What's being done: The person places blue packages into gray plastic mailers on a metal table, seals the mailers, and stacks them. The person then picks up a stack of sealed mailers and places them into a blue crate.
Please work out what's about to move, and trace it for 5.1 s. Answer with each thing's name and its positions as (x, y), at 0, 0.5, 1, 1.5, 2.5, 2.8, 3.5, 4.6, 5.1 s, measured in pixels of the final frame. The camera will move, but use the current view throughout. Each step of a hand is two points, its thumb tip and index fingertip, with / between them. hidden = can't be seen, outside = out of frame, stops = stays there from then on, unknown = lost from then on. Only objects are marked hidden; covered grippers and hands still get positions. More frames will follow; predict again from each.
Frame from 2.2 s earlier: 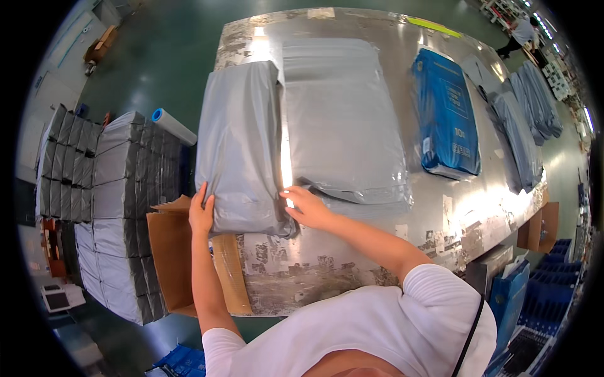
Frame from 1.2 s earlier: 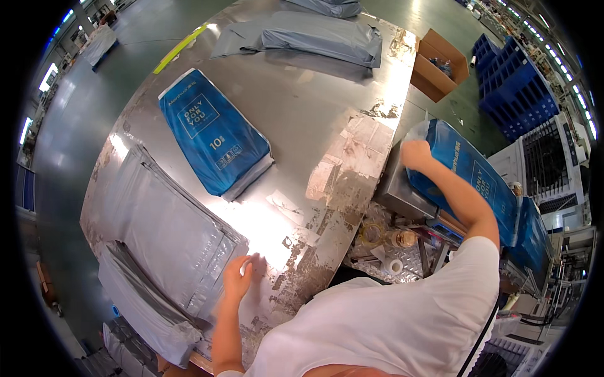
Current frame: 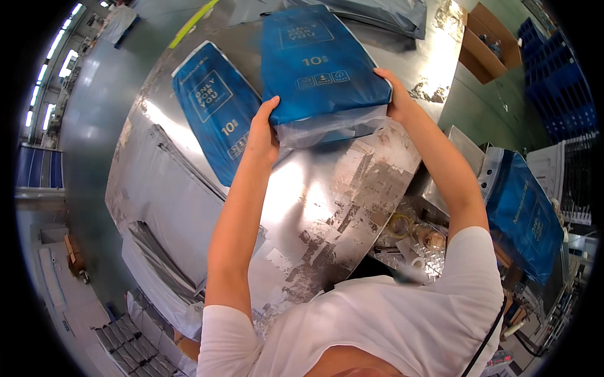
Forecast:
blue tissue package: (321, 74) (231, 70) (210, 107) (205, 106) stops
blue tissue package: (522, 215) (522, 215) (522, 215) (513, 219) (380, 106) (361, 96) (348, 107) (152, 260) (176, 291)
left hand: (276, 97)/(284, 99) (189, 124)/(201, 114) (197, 163)/(209, 156) (265, 251)/(267, 246) (300, 241)/(303, 233) (302, 194)/(308, 190) (313, 139)/(318, 131) (161, 322)/(141, 270) (168, 302)/(178, 285)
right hand: (376, 67)/(356, 76) (313, 59)/(293, 60) (265, 101)/(256, 102) (453, 188)/(456, 175) outside (408, 56)/(409, 61) (388, 94)/(374, 103) (223, 231)/(210, 167) (173, 249)/(179, 250)

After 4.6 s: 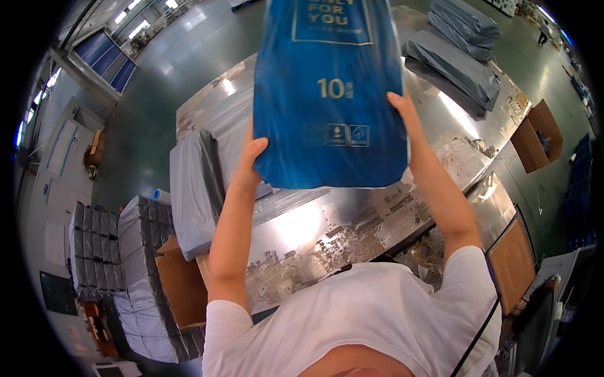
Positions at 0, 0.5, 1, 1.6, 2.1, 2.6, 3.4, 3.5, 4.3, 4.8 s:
blue tissue package: (330, 85) (248, 168) (279, 233) (279, 233) (279, 233) (279, 233) hidden hidden hidden hidden
gray plastic mailer: (276, 133) (276, 133) (276, 133) (276, 133) (249, 147) (262, 156) (283, 186) (280, 189) (270, 203) (282, 200)
left hand: (264, 139)/(271, 108) (218, 183)/(236, 178) (258, 255)/(265, 246) (236, 205)/(236, 195) (236, 192)/(235, 190) (260, 233)/(260, 234) (289, 286)/(284, 287) (290, 285)/(286, 288) (284, 287)/(287, 287) (280, 289)/(284, 290)
right hand: (389, 95)/(381, 79) (280, 132)/(271, 145) (336, 216)/(340, 207) (314, 158)/(310, 153) (301, 155)/(303, 154) (330, 200)/(332, 198) (371, 262)/(382, 261) (347, 267)/(357, 265) (291, 281)/(292, 277) (407, 308)/(403, 303)

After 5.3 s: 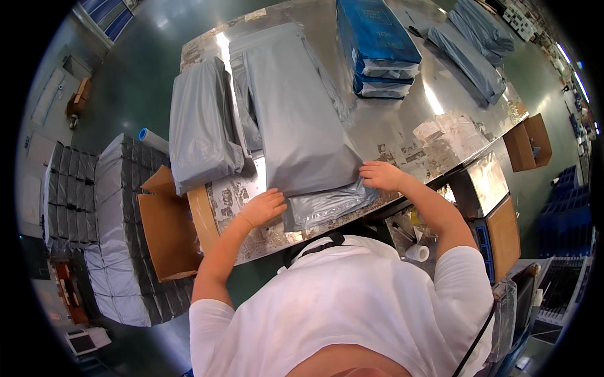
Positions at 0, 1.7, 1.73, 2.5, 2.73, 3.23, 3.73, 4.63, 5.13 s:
gray plastic mailer: (302, 123) (294, 113) (293, 115) (193, 115) stops
blue tissue package: hidden (540, 237) (540, 237) (540, 237) (540, 237) (540, 201) (523, 102) (481, 79) (507, 64)
left hand: (276, 212)/(286, 206) (271, 149)/(266, 141) (266, 151)/(260, 141) (161, 156)/(165, 155) (164, 176)/(150, 171) (312, 190)/(318, 184) (342, 166)/(345, 163) (424, 109)/(426, 117) (449, 50)/(446, 65)
right hand: (374, 183)/(368, 181) (338, 134)/(334, 132) (336, 137)/(333, 131) (215, 135)/(228, 133) (301, 198)/(301, 191) (491, 179)/(499, 180) (480, 102)/(479, 107) (471, 119)/(457, 120) (495, 94)/(475, 93)

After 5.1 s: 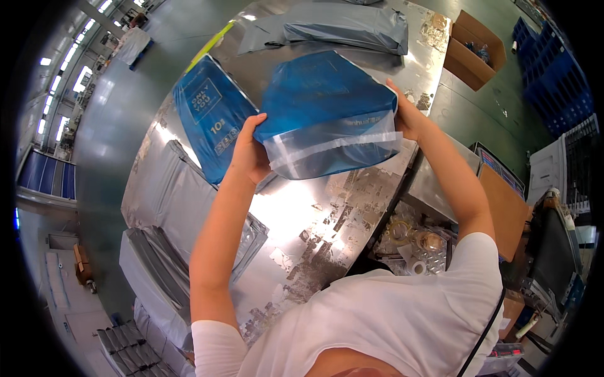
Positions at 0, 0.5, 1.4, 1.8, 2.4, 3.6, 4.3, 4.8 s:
blue tissue package: (327, 113) (264, 234) (243, 278) (265, 291) (270, 283) hidden hidden hidden
gray plastic mailer: (189, 207) (189, 207) (189, 207) (189, 207) (189, 216) (244, 255) (221, 234) (214, 245)
left hand: (265, 113)/(287, 118) (298, 272)/(275, 220) (276, 323)/(269, 311) (289, 346)/(294, 340) (206, 268)/(206, 267) (288, 314)/(286, 309) (264, 305)/(266, 310) (264, 312)/(268, 314)
right hand: (387, 79)/(360, 95) (363, 186)/(332, 181) (279, 273)/(280, 259) (317, 296)/(319, 286) (234, 211)/(238, 209) (319, 284)/(314, 275) (259, 275)/(255, 265) (283, 289)/(283, 285)

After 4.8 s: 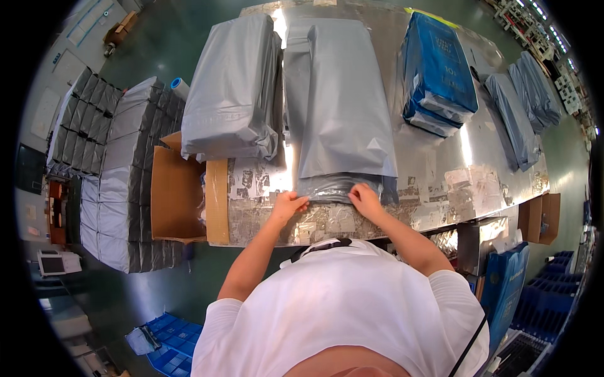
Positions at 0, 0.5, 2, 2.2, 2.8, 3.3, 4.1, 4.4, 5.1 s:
gray plastic mailer: (347, 108) (345, 116) (352, 85) (350, 86) (347, 80) (343, 87) (211, 58) (233, 55) (233, 55)
gray plastic mailer: (296, 104) (296, 104) (296, 104) (296, 104) (296, 104) (296, 104) (296, 104) (296, 104) (347, 100)
left hand: (306, 198)/(305, 203) (304, 198)/(305, 205) (296, 134)/(296, 142) (292, 127)/(295, 140) (338, 135)/(339, 115) (311, 114)/(314, 116) (156, 109)/(168, 102) (189, 75)/(181, 52) (322, 56)/(320, 56)
right hand: (350, 196)/(354, 194) (350, 197)/(348, 197) (399, 139)/(397, 145) (392, 132)/(390, 142) (373, 123)/(380, 106) (379, 111)/(370, 115) (240, 79)/(257, 59) (296, 152)/(292, 127) (364, 180)/(362, 162)

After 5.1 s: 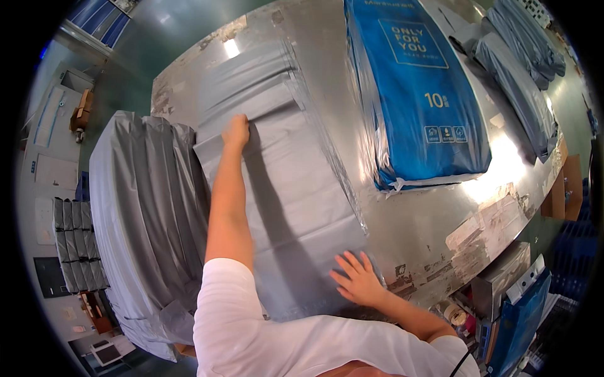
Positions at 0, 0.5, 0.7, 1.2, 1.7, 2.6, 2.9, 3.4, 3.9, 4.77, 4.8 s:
gray plastic mailer: (288, 203) (275, 174) (279, 167) (274, 164) stops
blue tissue package: (519, 320) (519, 320) (519, 320) (519, 320) (531, 312) (487, 168) (493, 176) (536, 245) (559, 303) outside outside
left hand: (244, 123)/(243, 121) (267, 165)/(251, 147) (266, 249)/(255, 235) (266, 261)/(258, 247) (270, 267)/(262, 252) (376, 247)/(381, 230) (441, 194)/(440, 190) (517, 225)/(503, 194) outside/(485, 374) outside outside
right hand: (342, 289)/(333, 273) (315, 248)/(304, 224) (315, 242)/(305, 220) (513, 279)/(519, 274) (525, 261)/(525, 261) (509, 195)/(496, 196) (505, 203)/(489, 199) (529, 248)/(517, 235) (509, 315)/(505, 284) outside outside

